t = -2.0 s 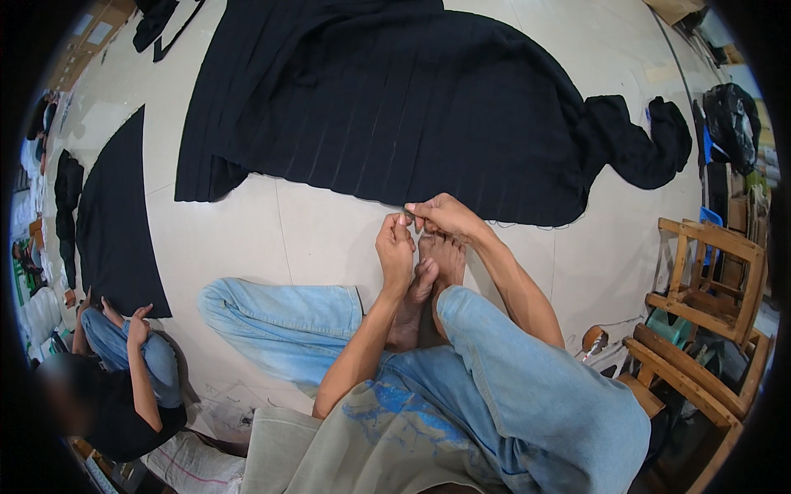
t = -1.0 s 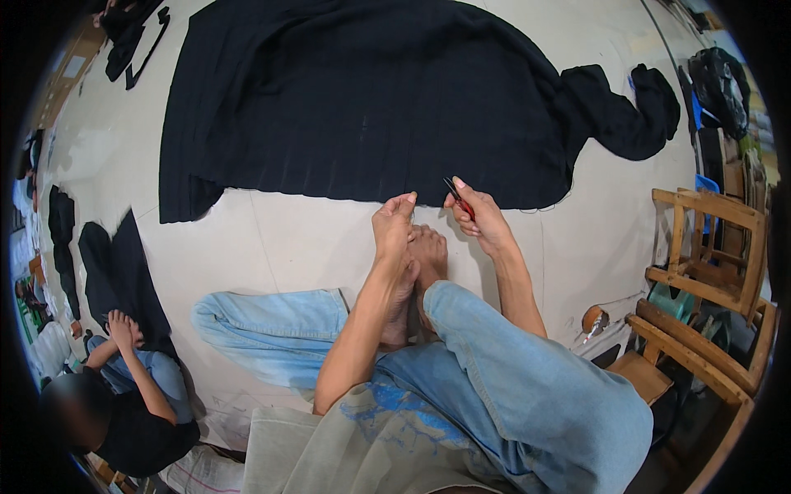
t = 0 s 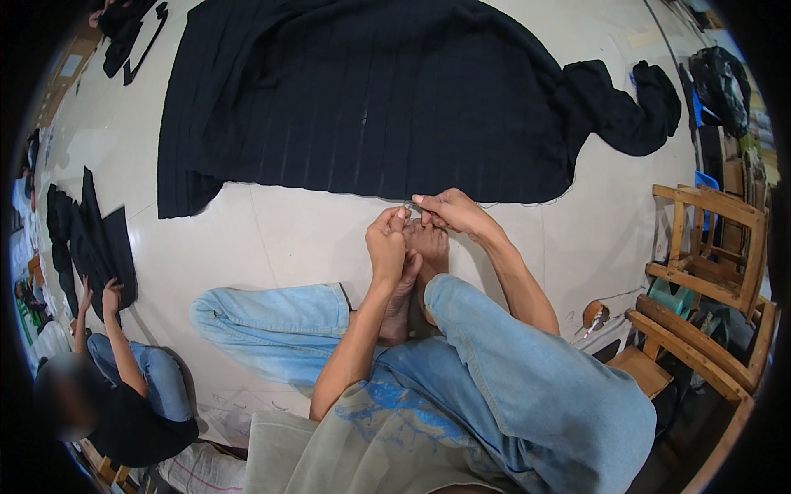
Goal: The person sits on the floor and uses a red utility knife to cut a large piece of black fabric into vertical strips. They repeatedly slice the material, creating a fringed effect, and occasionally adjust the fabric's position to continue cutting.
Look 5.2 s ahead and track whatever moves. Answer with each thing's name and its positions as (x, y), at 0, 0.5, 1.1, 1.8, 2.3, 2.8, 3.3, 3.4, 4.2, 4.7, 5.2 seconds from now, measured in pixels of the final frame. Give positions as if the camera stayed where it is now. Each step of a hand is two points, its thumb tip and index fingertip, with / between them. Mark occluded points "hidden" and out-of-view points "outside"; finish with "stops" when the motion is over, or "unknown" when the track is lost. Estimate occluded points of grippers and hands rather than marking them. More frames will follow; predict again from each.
red-handled thread snips: (417, 207) (412, 208) (436, 183) (479, 198) (460, 198) (441, 205) (439, 206) (439, 207) (376, 222) (618, 266) (504, 189)
loose black thread: hidden hidden hidden hidden hidden hidden hidden hidden (395, 221) (611, 262) (598, 250)
left hand: (402, 210)/(409, 212) (402, 212)/(411, 214) (393, 205)/(402, 207) (435, 190)/(436, 205) (432, 206)/(439, 216) (433, 212)/(443, 220) (433, 210)/(442, 220) (434, 210)/(442, 220) (448, 228)/(444, 224) (438, 205)/(447, 205) (450, 202)/(453, 208)
right hand: (415, 197)/(428, 221) (406, 199)/(422, 218) (436, 175)/(441, 204) (482, 179)/(470, 207) (460, 190)/(469, 217) (434, 197)/(451, 219) (433, 200)/(450, 217) (434, 201)/(451, 216) (393, 214)/(390, 210) (602, 250)/(604, 250) (491, 182)/(485, 194)

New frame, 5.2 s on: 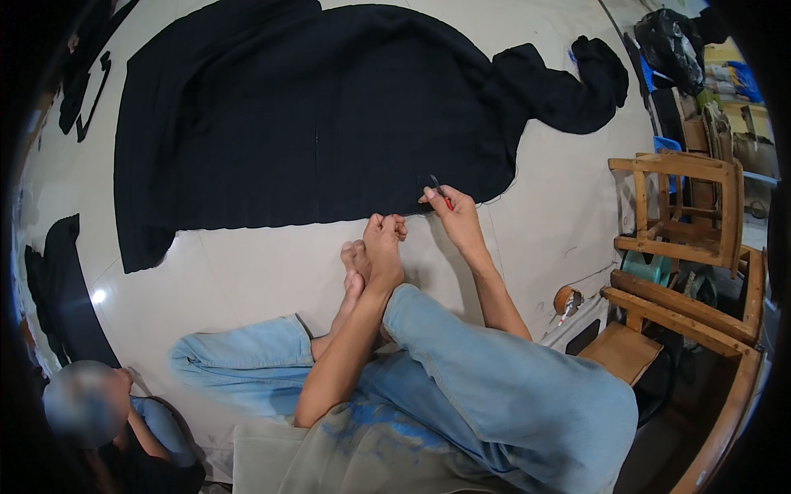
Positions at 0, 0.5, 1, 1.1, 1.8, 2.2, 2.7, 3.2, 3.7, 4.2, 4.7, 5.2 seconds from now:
large black fabric: (328, 119) (328, 119) (328, 119) (328, 119) (328, 119) (328, 119) (328, 119) (328, 119) (328, 119) (328, 119) (342, 119) (310, 122)
red-handled thread snips: (442, 195) (407, 231) (403, 229) (403, 229) (371, 221) (575, 251) (497, 240) (562, 248) (495, 252) (563, 247) (541, 138) (516, 184)
loose black thread: (558, 236) (542, 226) stops
loose black thread: hidden hidden hidden hidden hidden (407, 237) (464, 240) (497, 247) (481, 242) (552, 241) (564, 243) (564, 243)
left hand: (391, 218)/(395, 223) (397, 237)/(404, 243) (400, 241)/(406, 243) (401, 241)/(407, 243) (405, 247)/(404, 247) (423, 250)/(421, 251) (464, 254)/(465, 258) (495, 261)/(485, 247) (475, 272)/(480, 238) (428, 239)/(440, 212) (341, 125)/(324, 93) (233, 157)/(225, 140)
right hand: (427, 191)/(425, 203) (404, 221)/(421, 243) (396, 221)/(416, 238) (396, 222)/(416, 237) (367, 225)/(375, 221) (555, 246)/(561, 249) (482, 243)/(482, 225) (552, 249)/(557, 245) (483, 248)/(481, 244) (562, 244)/(559, 252) (517, 133)/(550, 125) (515, 175)/(508, 179)

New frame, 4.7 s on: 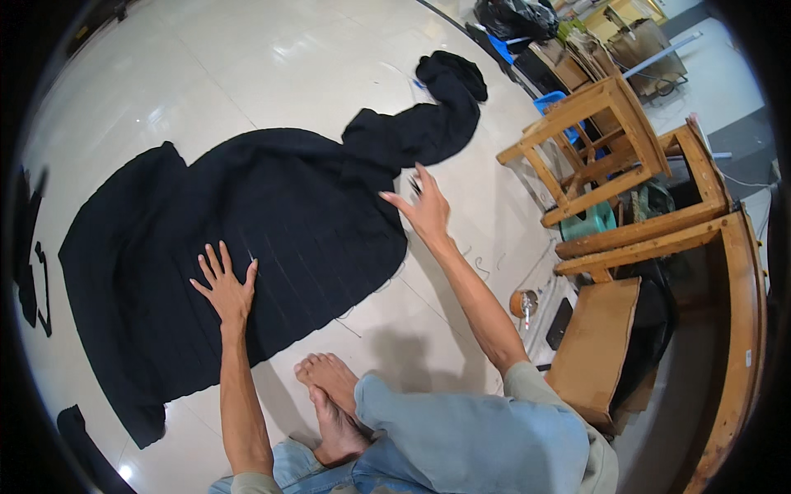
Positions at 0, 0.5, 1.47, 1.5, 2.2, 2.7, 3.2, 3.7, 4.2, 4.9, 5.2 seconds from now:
large black fabric: (253, 247) (230, 261) (227, 249) (229, 245) (228, 244) (241, 253) (220, 205) (203, 209) (210, 187) (229, 244) (233, 248)
red-handled thread snips: (417, 188) (417, 238) (513, 180) (486, 199) (393, 179) (533, 219) (405, 109) (402, 186) (448, 179) (435, 166) (504, 168)
left hand: (248, 263)/(222, 241) (179, 322)/(166, 309) (114, 230)/(113, 233) (105, 231)/(108, 237) (211, 233)/(182, 206) (128, 228)/(130, 233) (116, 186)/(95, 171) (206, 272)/(181, 248) (88, 250)/(96, 247) (246, 303)/(236, 264) (211, 257)/(204, 248)
right hand: (392, 197)/(420, 170) (412, 231)/(410, 237) (515, 170)/(508, 170) (504, 178)/(497, 179) (395, 185)/(403, 179) (528, 206)/(530, 198) (387, 110)/(397, 103) (390, 185)/(400, 170) (437, 181)/(440, 171) (428, 167)/(441, 159) (498, 162)/(494, 166)

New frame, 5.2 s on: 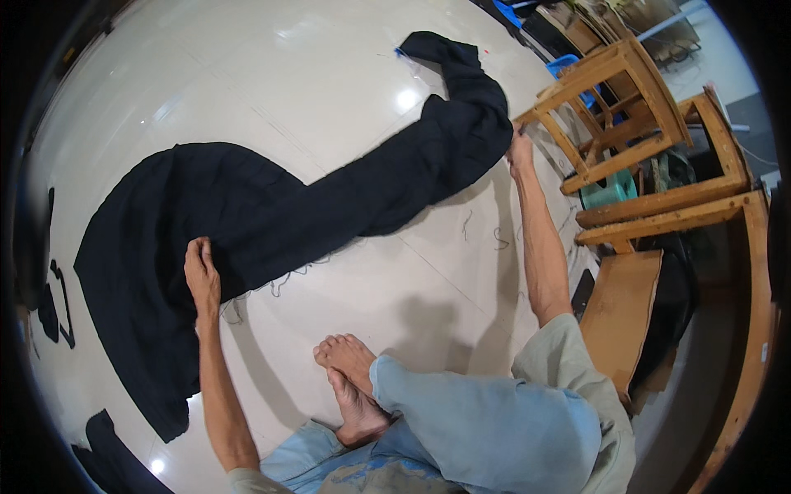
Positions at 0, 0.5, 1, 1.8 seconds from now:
large black fabric: (247, 235) (266, 221) (267, 220) (246, 199)
red-handled thread snips: (517, 133) (544, 210) (544, 199) (498, 242)
left hand: (222, 249)/(214, 241) (274, 258)/(263, 232) (295, 271)/(281, 247) (78, 211)/(85, 203)
right hand: (510, 127)/(506, 132) (534, 213)/(527, 211) (537, 205)/(538, 202) (454, 103)/(450, 88)

